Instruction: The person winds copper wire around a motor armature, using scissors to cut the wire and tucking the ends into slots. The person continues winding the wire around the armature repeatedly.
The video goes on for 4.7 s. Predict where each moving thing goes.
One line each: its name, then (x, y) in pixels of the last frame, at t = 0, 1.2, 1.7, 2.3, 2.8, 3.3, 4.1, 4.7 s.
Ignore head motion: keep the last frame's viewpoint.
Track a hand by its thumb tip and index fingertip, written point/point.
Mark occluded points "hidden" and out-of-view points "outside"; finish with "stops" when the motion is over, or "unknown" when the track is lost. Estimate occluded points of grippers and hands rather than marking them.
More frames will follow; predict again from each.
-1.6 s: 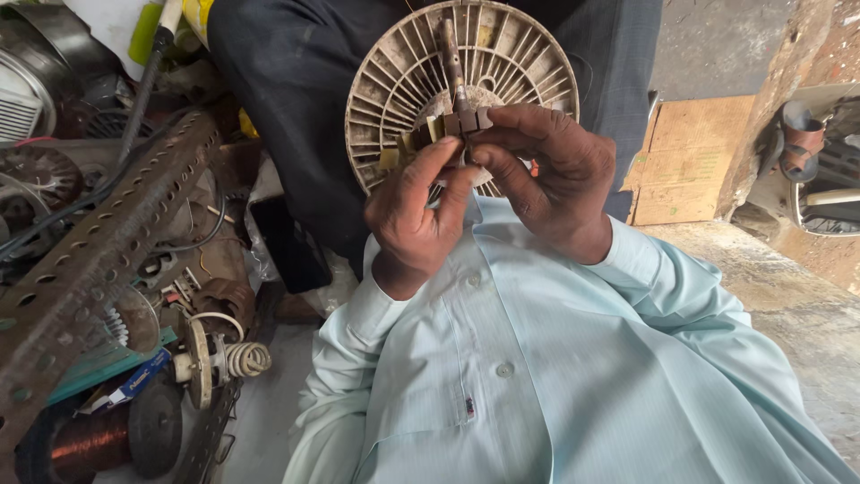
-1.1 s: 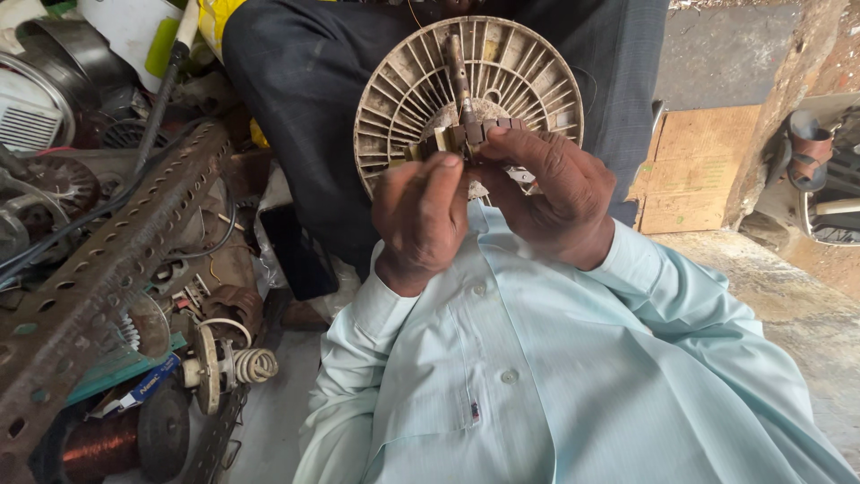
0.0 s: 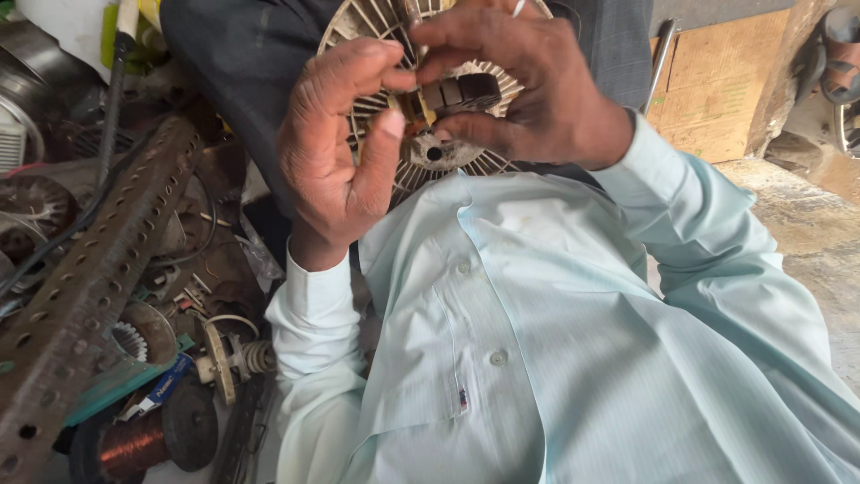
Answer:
slotted metal motor armature with shaft: (441, 97) (454, 81) (416, 105) (404, 111) (403, 121) (412, 100) (409, 115) (409, 115)
yellow insulation paper strip: (423, 105) (430, 91) (395, 111) (403, 117) (409, 121) (421, 88) (388, 117) (388, 117)
yellow insulation paper strip: hidden hidden hidden hidden hidden hidden (397, 154) (388, 193)
left hand: (394, 114)/(374, 58) (413, 102)/(391, 122) (412, 127)/(357, 44) (433, 131)/(414, 103) (422, 147)/(398, 116) (428, 111)/(415, 102) (421, 175)/(376, 147) (375, 187)/(371, 170)
right hand: (443, 129)/(433, 32) (445, 122)/(435, 62) (422, 139)/(408, 73) (436, 140)/(426, 102) (428, 155)/(416, 116) (429, 124)/(433, 97) (512, 137)/(521, 116) (544, 167)/(524, 140)

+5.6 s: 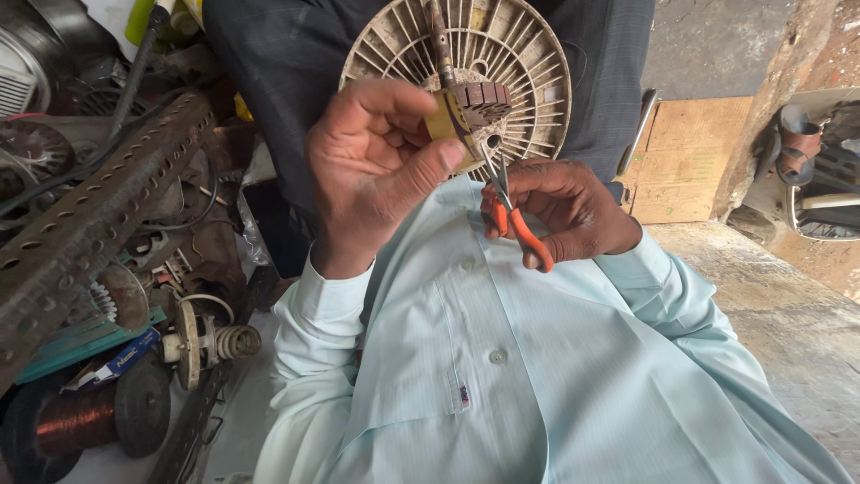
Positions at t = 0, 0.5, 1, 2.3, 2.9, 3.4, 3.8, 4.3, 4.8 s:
slotted metal motor armature with shaft: (468, 102) (468, 102) (468, 102) (480, 91) (489, 105) (469, 108) (458, 104) (467, 125) (473, 99)
orange-handled scissors: (508, 208) (502, 206) (535, 168) hidden (546, 144) (546, 144) (546, 144) (546, 144) (535, 156)
yellow insulation paper strip: (451, 130) (464, 120) (422, 118) (487, 133) (493, 112) (495, 130) (482, 153) (497, 141) (490, 148)
left hand: (452, 145)/(426, 104) (464, 130)/(458, 115) (430, 149)/(396, 74) (496, 155)/(472, 114) (478, 127)/(471, 96) (473, 147)/(436, 56) (464, 181)/(445, 91) (481, 163)/(445, 75) (501, 155)/(504, 138)
right hand: (530, 270)/(490, 200) (523, 263)/(485, 188) (552, 198)/(549, 159) (499, 133)/(494, 108) (493, 142)/(516, 97) (493, 148)/(501, 95) (482, 164)/(490, 128) (497, 153)/(504, 112) (539, 169)/(549, 145)

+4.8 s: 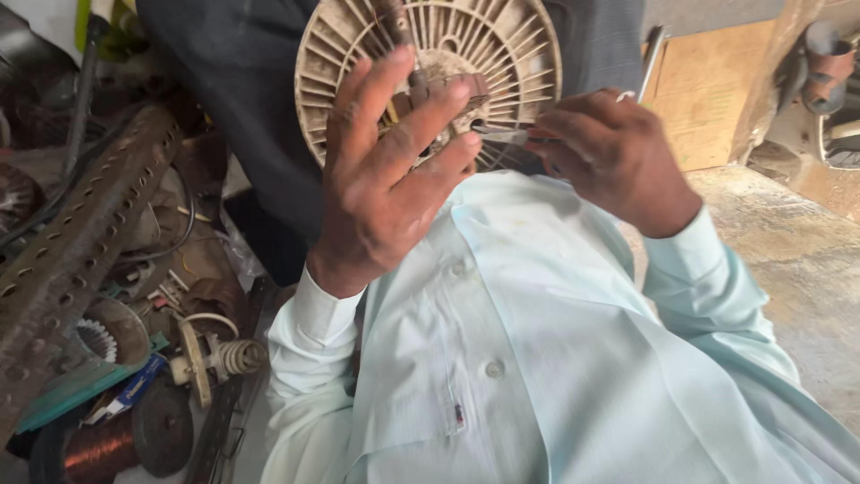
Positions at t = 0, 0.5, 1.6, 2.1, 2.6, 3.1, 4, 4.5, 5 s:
orange-handled scissors: (527, 137) (534, 136) (511, 192) (484, 197) (474, 187) (484, 190) (506, 183) (508, 176) (541, 141)
yellow insulation paper strip: (467, 143) (453, 161) (454, 157) (438, 94) (433, 95) (454, 125) (485, 153) (487, 163) (415, 190)
left hand: (481, 149)/(480, 132) (454, 157)/(439, 159) (461, 162)/(456, 133) (460, 124)/(439, 71) (450, 122)/(428, 71) (469, 150)/(451, 101) (494, 187)/(490, 127) (490, 199)/(491, 141) (412, 165)/(381, 123)
right hand: (532, 150)/(541, 123) (556, 163)/(540, 125) (537, 234)/(508, 154) (506, 255)/(468, 175) (483, 230)/(458, 161) (488, 235)/(470, 164) (506, 221)/(498, 143) (512, 216)/(493, 147) (555, 173)/(549, 133)

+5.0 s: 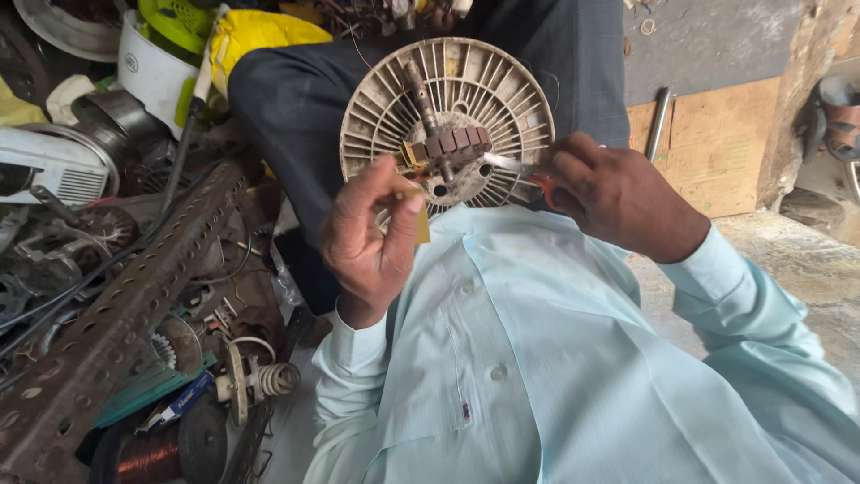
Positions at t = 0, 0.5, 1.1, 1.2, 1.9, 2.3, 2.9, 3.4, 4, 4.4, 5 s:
slotted metal motor armature with shaft: (443, 144) (443, 144) (410, 147) (411, 147) (420, 150) (473, 140) (483, 139) (486, 130) (410, 153) (426, 153) (431, 152)
orange-handled scissors: (532, 175) (549, 190) stops
yellow insulation paper strip: (418, 218) (432, 189) (442, 169) (444, 171) (443, 147) hidden hidden hidden (436, 141) (441, 142) (448, 144)
left hand: (415, 197)/(387, 165) (423, 187)/(408, 186) (443, 180)/(435, 168) (440, 177)/(433, 164) (442, 155)/(391, 98) (456, 160)/(461, 154) (453, 133)/(446, 153) (432, 156)/(414, 168) (442, 159)/(407, 105) (447, 169)/(441, 147) (452, 156)/(445, 152)
right hand: (550, 202)/(540, 168) (445, 212)/(437, 186) (463, 175)/(462, 158) (460, 182)/(463, 151) (452, 176)/(453, 100) (460, 166)/(455, 100) (453, 176)/(439, 109) (462, 159)/(441, 113) (449, 165)/(442, 138) (466, 165)/(471, 118) (455, 167)/(458, 149)

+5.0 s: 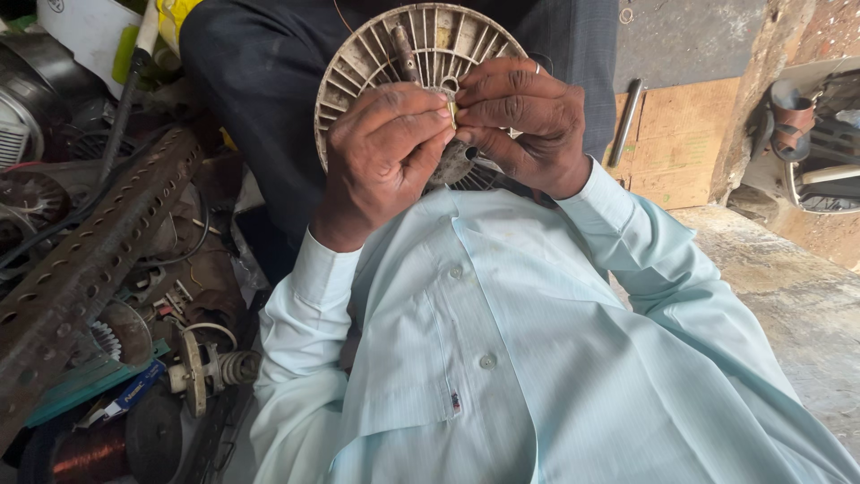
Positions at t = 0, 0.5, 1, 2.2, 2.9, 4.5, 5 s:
slotted metal motor armature with shaft: (449, 113) (456, 117) (432, 124) (426, 110) (436, 100) (410, 121) (410, 121)
yellow insulation paper strip: (399, 119) (399, 119) (399, 119) hidden (423, 103) (409, 120) (409, 120)
yellow insulation paper strip: (451, 113) (450, 114) (478, 110) (429, 108) (450, 94) (463, 111) (463, 111)
thin copper wire: (341, 19) (341, 19) hidden hidden hidden (394, 56) (430, 115)
left hand: (454, 127)/(448, 120) (455, 126)/(449, 99) (409, 153)/(372, 87) (423, 129)/(418, 120) (425, 113)/(425, 97) (400, 65)/(386, 63) (422, 84)/(409, 79)
right hand: (455, 140)/(461, 119) (468, 138)/(472, 92) (484, 133)/(487, 100) (435, 136)/(447, 106) (457, 111)/(460, 93) unknown

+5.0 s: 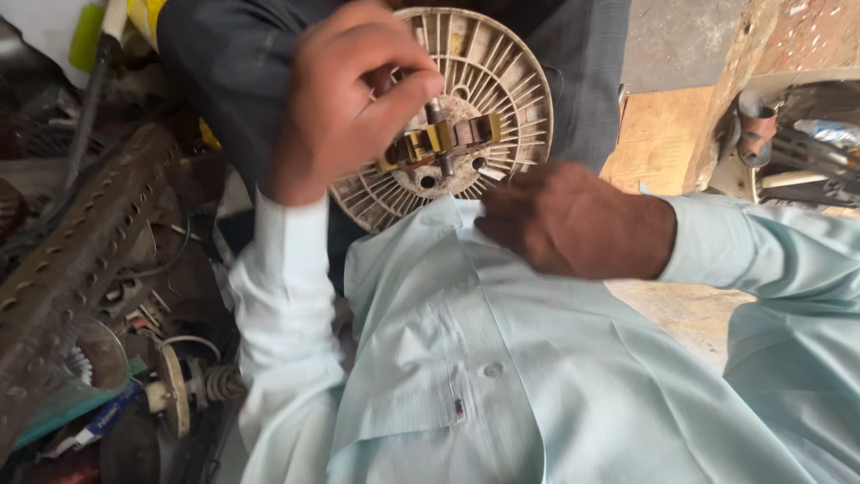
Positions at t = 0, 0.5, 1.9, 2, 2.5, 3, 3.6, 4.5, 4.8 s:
thin copper wire: (454, 134) (478, 91) (463, 124) (463, 124) (466, 125) (468, 127) hidden hidden hidden
left hand: (439, 99)/(426, 93) (458, 84)/(431, 77) (448, 85)/(445, 74) (446, 158)/(453, 151) (448, 117)/(447, 104) (454, 97)/(437, 87) (447, 140)/(441, 129) (459, 85)/(436, 73) (466, 169)/(452, 166)

